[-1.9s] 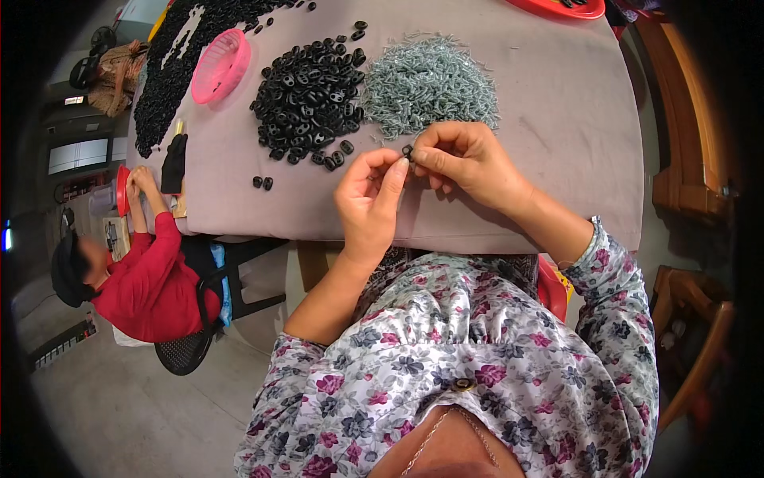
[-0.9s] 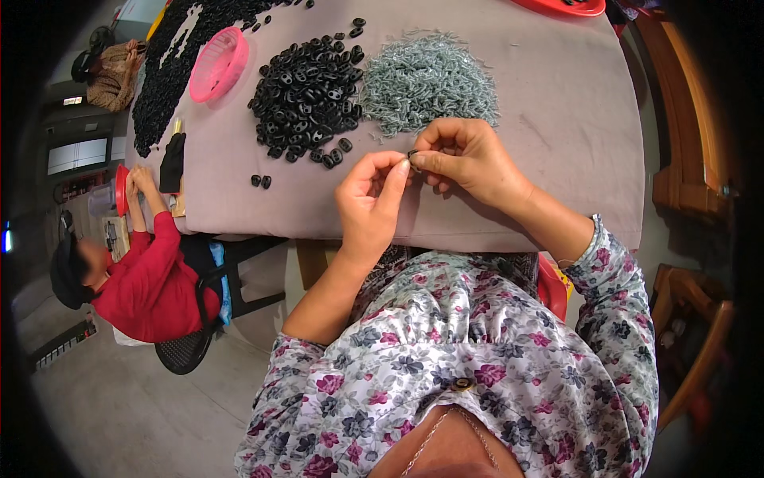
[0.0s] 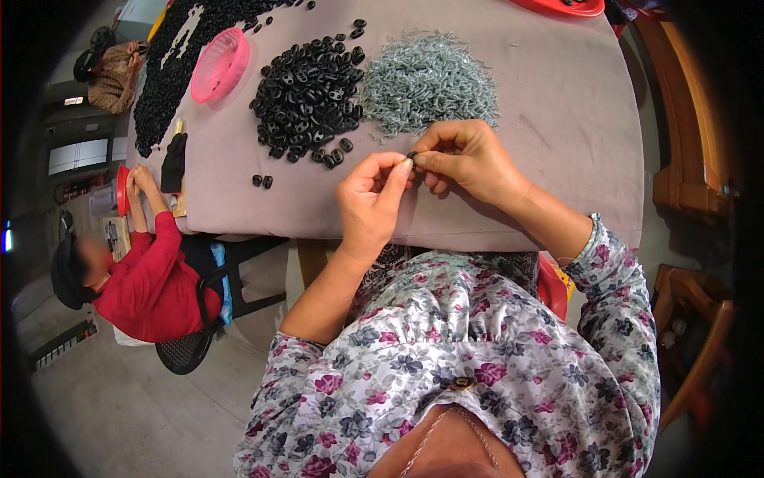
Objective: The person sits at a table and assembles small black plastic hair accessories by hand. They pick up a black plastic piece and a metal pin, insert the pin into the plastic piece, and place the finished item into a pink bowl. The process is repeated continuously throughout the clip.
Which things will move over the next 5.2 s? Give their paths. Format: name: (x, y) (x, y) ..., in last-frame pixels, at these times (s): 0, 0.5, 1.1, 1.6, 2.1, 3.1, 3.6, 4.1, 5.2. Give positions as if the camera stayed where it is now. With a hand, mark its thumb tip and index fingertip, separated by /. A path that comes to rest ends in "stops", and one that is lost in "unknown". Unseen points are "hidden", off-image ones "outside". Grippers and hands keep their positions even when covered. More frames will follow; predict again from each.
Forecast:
small black plastic insert: (411, 157) (413, 148) (413, 156) (415, 152) (414, 154) (426, 127) (424, 138) (421, 140) (418, 145)
black oval plastic shell: (319, 154) (319, 154) (319, 154) (319, 154) (319, 154) (320, 154) (320, 154) (331, 157) (366, 175)
left hand: (406, 163)/(407, 159) (399, 154)/(405, 150) (402, 157)/(405, 153) (403, 159)/(408, 157) (401, 152)/(404, 150) (333, 157)/(329, 148) (327, 160)/(319, 153) (336, 172)/(329, 161) (360, 176)/(371, 161)
right hand: (418, 157)/(418, 161) (422, 145)/(421, 148) (420, 154)/(424, 155) (422, 152)/(429, 156) (422, 151)/(425, 157) (433, 126)/(435, 131) (431, 133)/(437, 138) (429, 136)/(435, 142) (427, 142)/(431, 146)

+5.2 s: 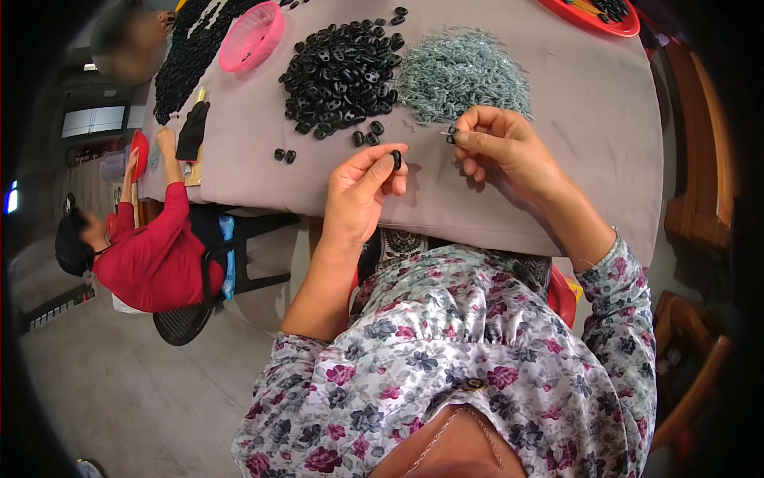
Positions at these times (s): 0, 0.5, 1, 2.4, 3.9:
black oval plastic shell: (395, 159) (398, 155) (400, 157) (408, 162) (414, 154)
left hand: (388, 160)/(400, 146) (392, 161)/(399, 148) (392, 155)/(398, 146) (407, 167)/(413, 148) (401, 151)/(407, 144)

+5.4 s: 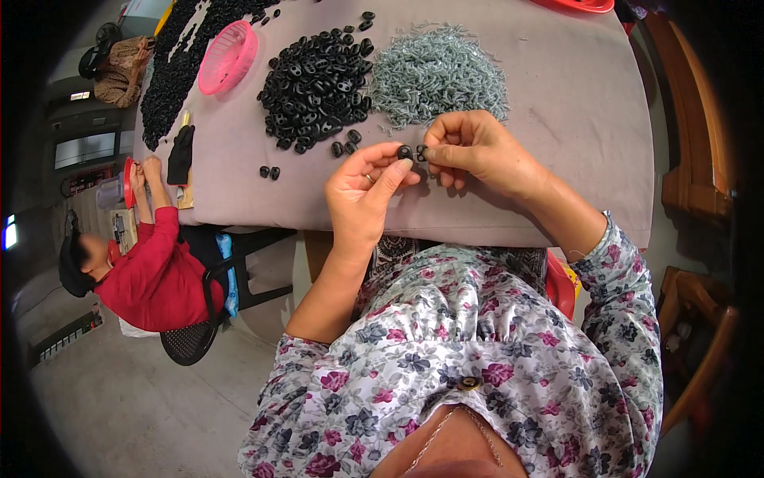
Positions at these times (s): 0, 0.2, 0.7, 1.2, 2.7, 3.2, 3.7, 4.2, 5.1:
small black plastic insert: (421, 153) (422, 153) (423, 154) (421, 154) (424, 170) (430, 177) (433, 182) (432, 179) hidden
black oval plastic shell: (405, 153) (405, 154) (406, 153) (409, 153) (415, 168) (420, 174) (423, 176) (422, 175) (418, 166)
left hand: (402, 162)/(399, 145) (403, 162)/(400, 144) (400, 164)/(399, 144) (406, 164)/(404, 145) (403, 172)/(409, 181) (407, 178)/(416, 188) (408, 178)/(415, 191) (410, 178)/(416, 188) (405, 168)/(405, 162)
right hand: (427, 151)/(432, 158) (428, 151)/(433, 158) (429, 151)/(434, 159) (429, 151)/(433, 160) (430, 171)/(410, 159) (430, 189)/(412, 172) (433, 204)/(416, 175) (431, 202)/(411, 170) (430, 168)/(413, 155)

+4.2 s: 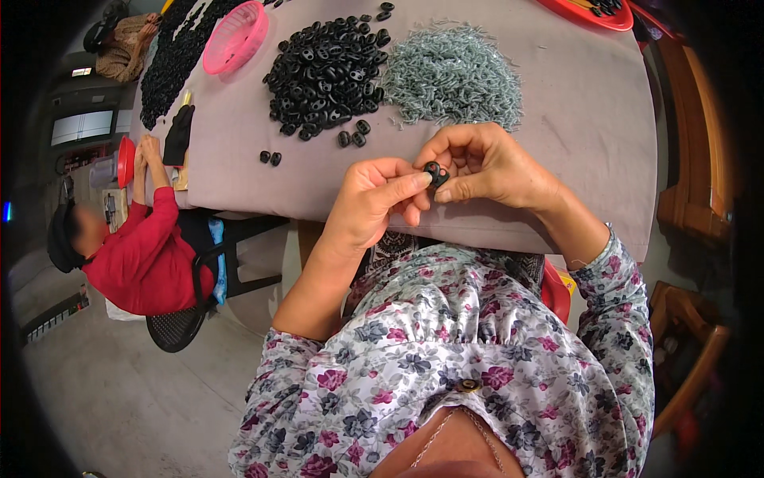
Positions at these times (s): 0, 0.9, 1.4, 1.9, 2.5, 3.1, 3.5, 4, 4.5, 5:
small black plastic insert: (442, 177) hidden hidden hidden hidden hidden hidden hidden (438, 159) (432, 160)
left hand: (419, 174)/(423, 186) (415, 164)/(414, 158) (417, 167)/(413, 154) (417, 166)/(413, 153) (416, 167)/(411, 152) (417, 167)/(415, 151) (415, 165)/(411, 149) (415, 163)/(409, 146) (426, 170)/(430, 162) (411, 163)/(427, 168)
right hand: (439, 200)/(421, 166) (440, 166)/(423, 151) (439, 170)/(429, 155) (439, 166)/(422, 154) (438, 165)/(420, 153) (440, 166)/(421, 153) (441, 164)/(419, 146) (441, 161)/(420, 145) (442, 153)/(436, 144) (439, 155)/(433, 146)

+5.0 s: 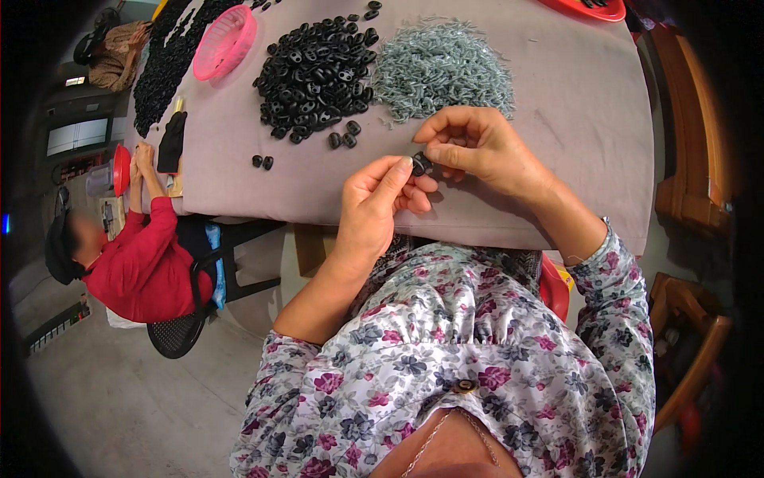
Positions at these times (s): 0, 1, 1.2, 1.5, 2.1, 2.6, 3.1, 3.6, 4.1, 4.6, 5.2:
black oval plastic shell: (419, 166) (424, 168) (424, 168) (422, 165) (421, 161) (422, 161) (423, 163) (413, 157) (416, 167) (411, 153) (415, 157)
left hand: (403, 162)/(419, 166) (409, 168)/(421, 173) (409, 168)/(421, 173) (408, 167)/(420, 170) (407, 165)/(414, 167) (410, 166)/(417, 170) (410, 166)/(417, 168) (400, 163)/(407, 168) (400, 164)/(406, 173) (400, 159)/(404, 154) (399, 157)/(406, 165)
right hand: (431, 153)/(424, 145) (433, 156)/(421, 155) (433, 155)/(423, 155) (431, 159)/(419, 152) (424, 175)/(420, 146) (428, 174)/(421, 149) (427, 176)/(420, 155) (424, 171)/(415, 145) (427, 163)/(431, 170) (426, 154)/(429, 166) (428, 156)/(433, 162)

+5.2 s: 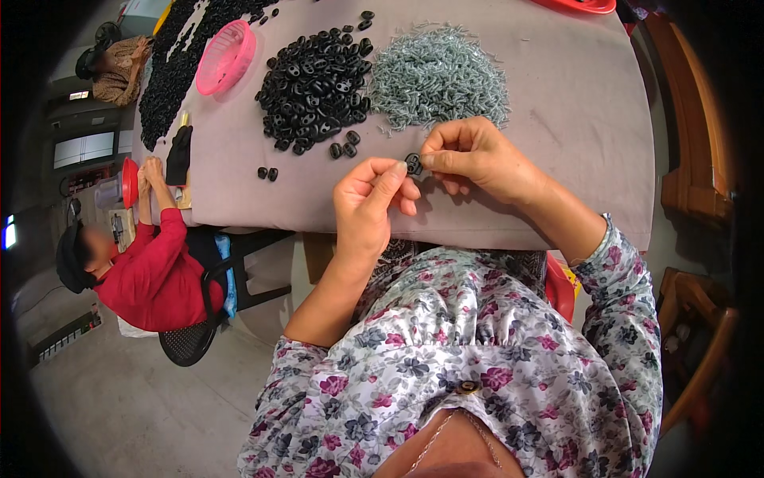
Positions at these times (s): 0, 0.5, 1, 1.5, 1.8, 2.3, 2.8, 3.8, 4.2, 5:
black oval plastic shell: (413, 164) (412, 163) (411, 155) (414, 150) (406, 159) (412, 158) (413, 165) (410, 167) (410, 167) (335, 179)
left hand: (397, 164)/(405, 172) (394, 161)/(405, 165) (382, 155)/(396, 159) (411, 159)/(404, 146) (393, 153)/(398, 160) (396, 154)/(403, 166) (390, 159)/(411, 169) (397, 163)/(410, 162) (395, 164)/(408, 161) (324, 185)/(327, 176)
right hand: (426, 162)/(430, 167) (424, 159)/(431, 169) (425, 149)/(416, 144) (436, 130)/(425, 130) (421, 179)/(408, 144) (422, 171)/(415, 145) (426, 178)/(405, 156) stops

